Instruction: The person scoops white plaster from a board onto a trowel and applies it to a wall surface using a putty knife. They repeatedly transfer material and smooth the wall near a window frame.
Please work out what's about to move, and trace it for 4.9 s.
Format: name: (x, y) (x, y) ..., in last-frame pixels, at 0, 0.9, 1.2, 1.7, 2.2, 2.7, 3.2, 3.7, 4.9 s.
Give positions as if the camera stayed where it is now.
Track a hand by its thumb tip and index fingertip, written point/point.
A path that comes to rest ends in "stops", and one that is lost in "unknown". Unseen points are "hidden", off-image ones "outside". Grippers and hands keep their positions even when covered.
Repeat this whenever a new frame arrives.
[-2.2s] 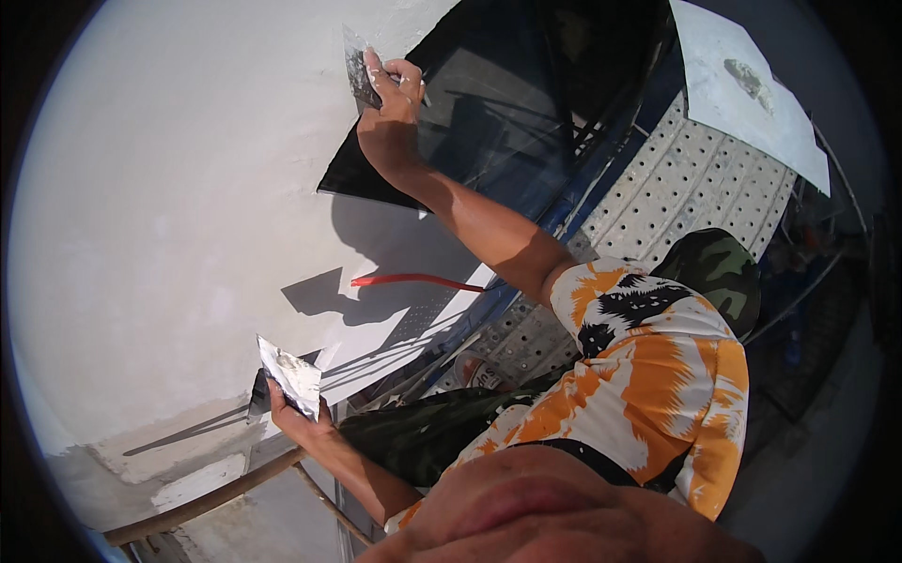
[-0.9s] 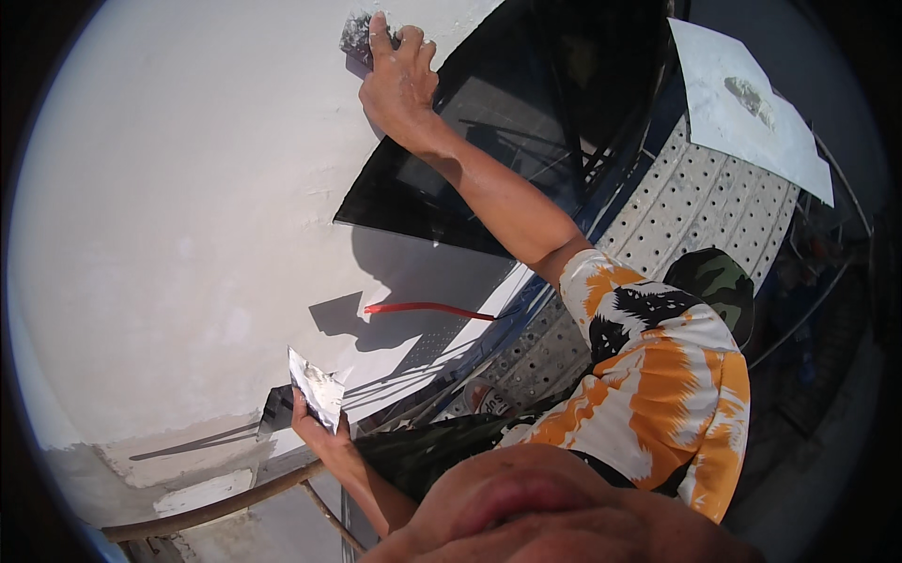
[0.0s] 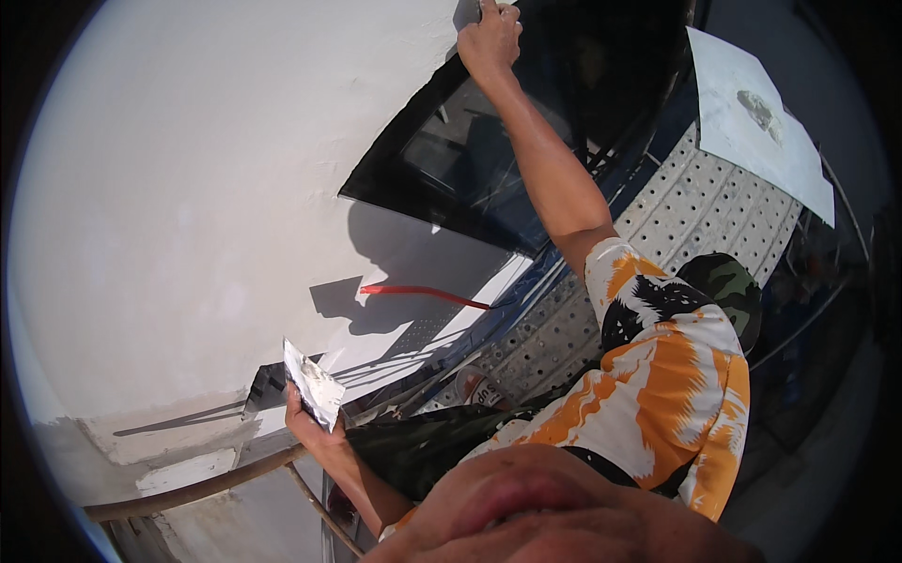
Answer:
metal scraper blade loaded with white plaster: (313, 386) (315, 385) (315, 386) (321, 369) (320, 374) (324, 364) (322, 294) (289, 302) (297, 358)
plaster-smeared metal putty knife: (486, 6) (445, 68) (503, 30) (438, 96) (501, 59) (429, 123) (403, 237) (430, 188) (462, 47)
left hand: (288, 385)/(295, 368) (288, 384)/(297, 368) (289, 384)/(298, 370) (292, 366)/(305, 354) (292, 371)/(302, 357) (301, 361)/(312, 347) (298, 291)/(307, 272) (255, 309)/(262, 288) (271, 356)/(278, 337)
right hand: (455, 42)/outside (451, 83)/(444, 53) (502, 58)/(507, 20) (432, 119)/(433, 97) (500, 65)/(501, 56) (430, 138)/(430, 130) (438, 229)/(389, 238) (453, 185)/(427, 176) (460, 83)/(452, 50)

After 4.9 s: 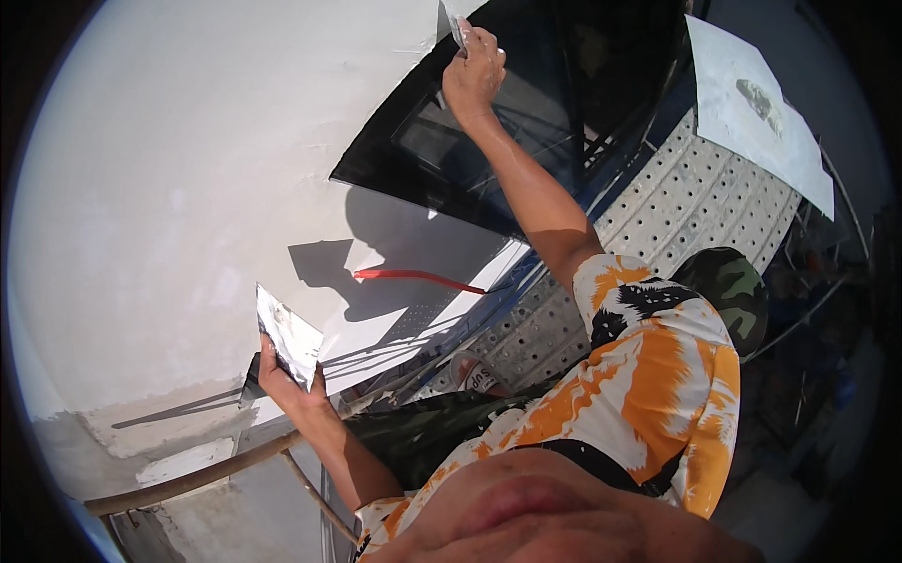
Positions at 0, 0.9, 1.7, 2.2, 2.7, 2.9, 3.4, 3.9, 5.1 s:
metal scraper blade loaded with white plaster: (289, 338) (287, 338) (292, 327) (284, 317) (300, 305) (296, 307) (349, 283) (338, 274) (307, 289)
plaster-smeared metal putty knife: (454, 25) (404, 53) (352, 160) (421, 176) (447, 87) (477, 48) (368, 257) (383, 225) outside
left hand: (264, 336)/(270, 317) (265, 338)/(272, 322) (272, 326)/(279, 311) (272, 310)/(277, 300) (285, 298)/(291, 288) (283, 299)/(290, 290) (321, 272)/(328, 261) (302, 270)/(312, 257) (283, 287)/(293, 276)
right hand: (452, 61)/(443, 29) (416, 77)/(392, 42) (368, 180)/(338, 155) (421, 162)/(409, 165) (454, 67)/(440, 67) (489, 34)/(477, 34) (402, 255)/(359, 251) (415, 224)/(370, 239) outside

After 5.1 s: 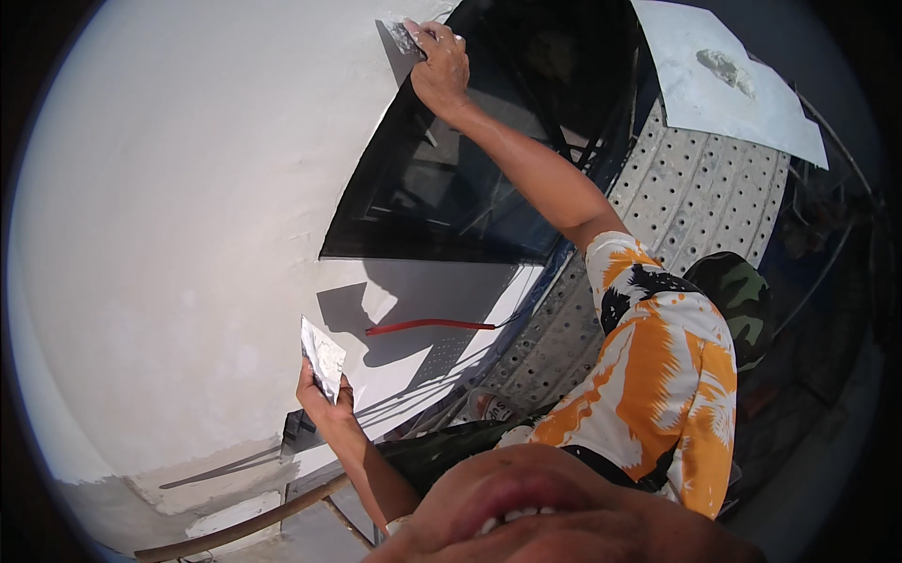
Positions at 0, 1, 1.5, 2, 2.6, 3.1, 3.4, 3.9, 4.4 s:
metal scraper blade loaded with white plaster: (321, 359) (327, 368) (337, 364) (340, 368) (340, 368) (351, 338) (351, 310) (354, 330) (394, 351)
plaster-smeared metal putty knife: (406, 38) (448, 37) (360, 99) (348, 72) (431, 27) (344, 314) (389, 240) (449, 60) (457, 27)
left hand: (300, 360)/(308, 349) (303, 367)/(312, 355) (311, 363)/(318, 348) (319, 368)/(325, 354) (315, 366)/(323, 351) (336, 319)/(338, 304) (317, 311)/(326, 296) (321, 332)/(331, 315) (359, 344)/(372, 331)
right hand: (427, 54)/(412, 20) (461, 48)/(449, 16) (392, 107)/(363, 76) (363, 101)/(350, 61) (431, 53)/(425, 17) (372, 291)/(330, 308) (409, 237)/(375, 249) (458, 89)/(444, 68) (465, 53)/(454, 20)

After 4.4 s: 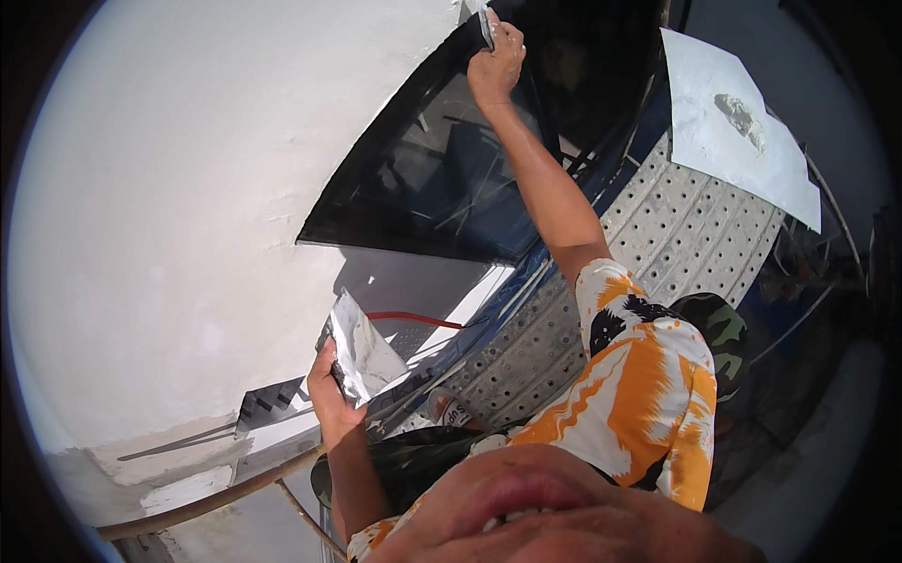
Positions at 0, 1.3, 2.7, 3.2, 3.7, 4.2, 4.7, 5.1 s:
metal scraper blade loaded with white plaster: (362, 350) (372, 371) (358, 373) (327, 369) (290, 372) (307, 367) (297, 356) (299, 374)
plaster-smeared metal putty knife: (482, 21) (376, 111) (364, 116) (336, 348) (532, 36) (473, 9) (406, 104) (539, 19)
left hand: (328, 340)/(341, 326) (338, 364)/(352, 350) (327, 368)/(341, 352) (309, 343)/(318, 329) (276, 363)/(282, 347) (285, 355)/(295, 360) (280, 349)/(289, 348) (281, 363)/(289, 362)
right hand: (484, 50)/(481, 14) (398, 121)/(380, 86) (382, 137)/(358, 97) (360, 332)/(324, 348) (533, 39)/(538, 30) (450, 27)/outside (409, 122)/(408, 101) (538, 17)/(545, 11)

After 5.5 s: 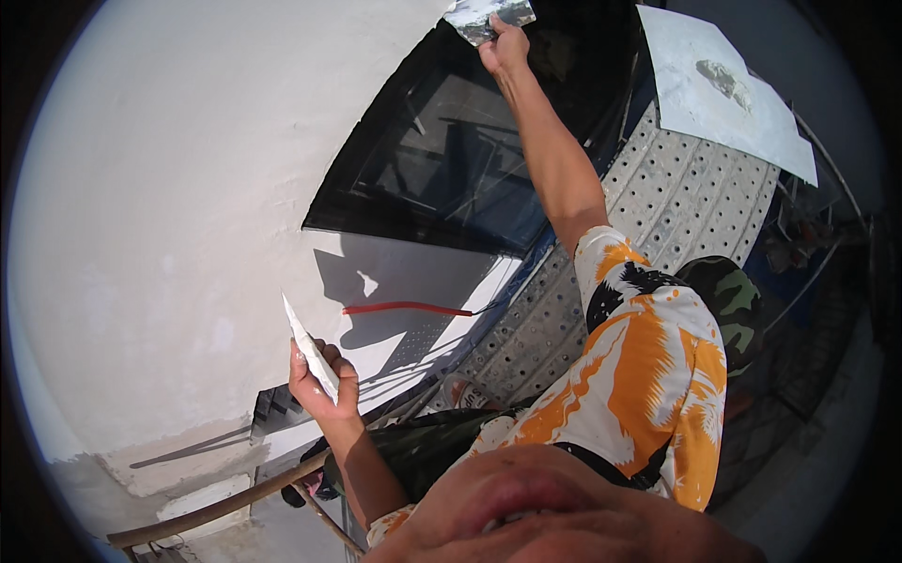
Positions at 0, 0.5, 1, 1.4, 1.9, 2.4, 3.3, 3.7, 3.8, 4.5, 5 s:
metal scraper blade loaded with white plaster: (311, 352) (312, 354) (321, 338) (291, 326) (303, 353) (297, 371) (290, 366) (301, 351) (309, 338) (362, 318) (347, 313)
plaster-smeared metal putty knife: (489, 17) (451, 53) (375, 150) (358, 226) (445, 15) (340, 162) (402, 116) (410, 112) (340, 237) (385, 267) (356, 340)
left hand: (294, 344)/(301, 343) (291, 344)/(300, 348) (303, 331)/(312, 328) (289, 329)/(292, 312) (289, 344)/(294, 331) (284, 365)/(288, 350) (277, 360)/(280, 347) (288, 344)/(291, 336) (298, 331)/(301, 320) (376, 342)/(360, 326) (328, 322)/(342, 306)
right hand: (491, 14)/(497, 5) (453, 60)/(456, 48) (381, 169)/(376, 158) (395, 212)/(359, 204) (437, 30)/(449, 4) (343, 187)/(341, 155) (413, 103)/(403, 101) (415, 127)/(405, 120) (368, 240)/(346, 230) (382, 270)/(365, 277) (386, 340)/(336, 345)

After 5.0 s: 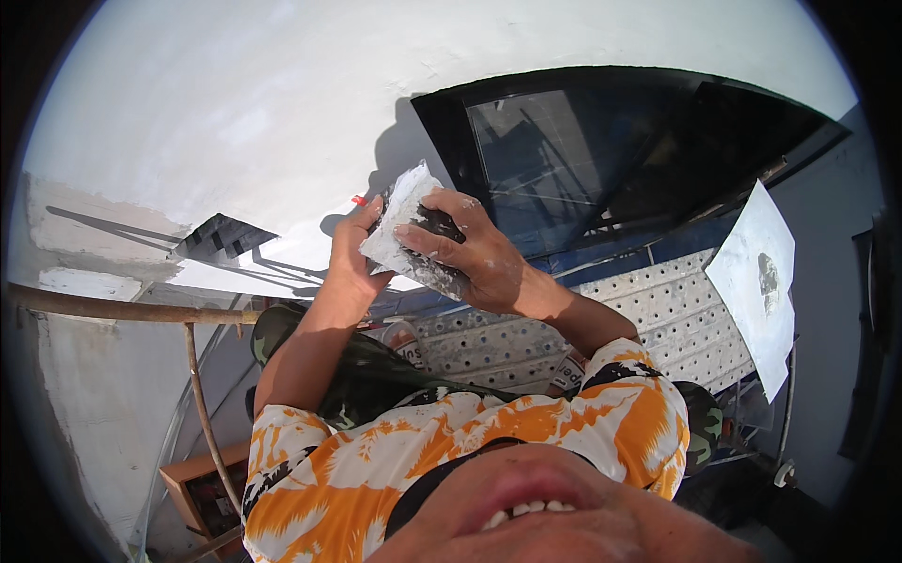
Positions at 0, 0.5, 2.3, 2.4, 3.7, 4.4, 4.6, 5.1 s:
metal scraper blade loaded with white plaster: (397, 205) (311, 216) (427, 200) (414, 200) (554, 88) (681, 74) (730, 123) (772, 187)
plaster-smeared metal putty knife: (420, 239) (548, 89) (545, 146) (547, 142) (623, 220) (703, 237) (705, 294) (708, 329)
left hand: (375, 199)/(397, 196) (275, 193)/(298, 186) (412, 222)/(420, 201) (400, 202)/(411, 190) (555, 66)/(563, 71) (687, 57)/(691, 67) (730, 97)/(736, 109) (767, 151)/(774, 165)
right hand: (438, 260)/(407, 231) (528, 112)/(552, 79) (557, 146)/(533, 121) (585, 141)/(559, 113) (630, 212)/(622, 209) (711, 232)/(705, 230) (714, 289)/(707, 293) (722, 322)/(711, 323)

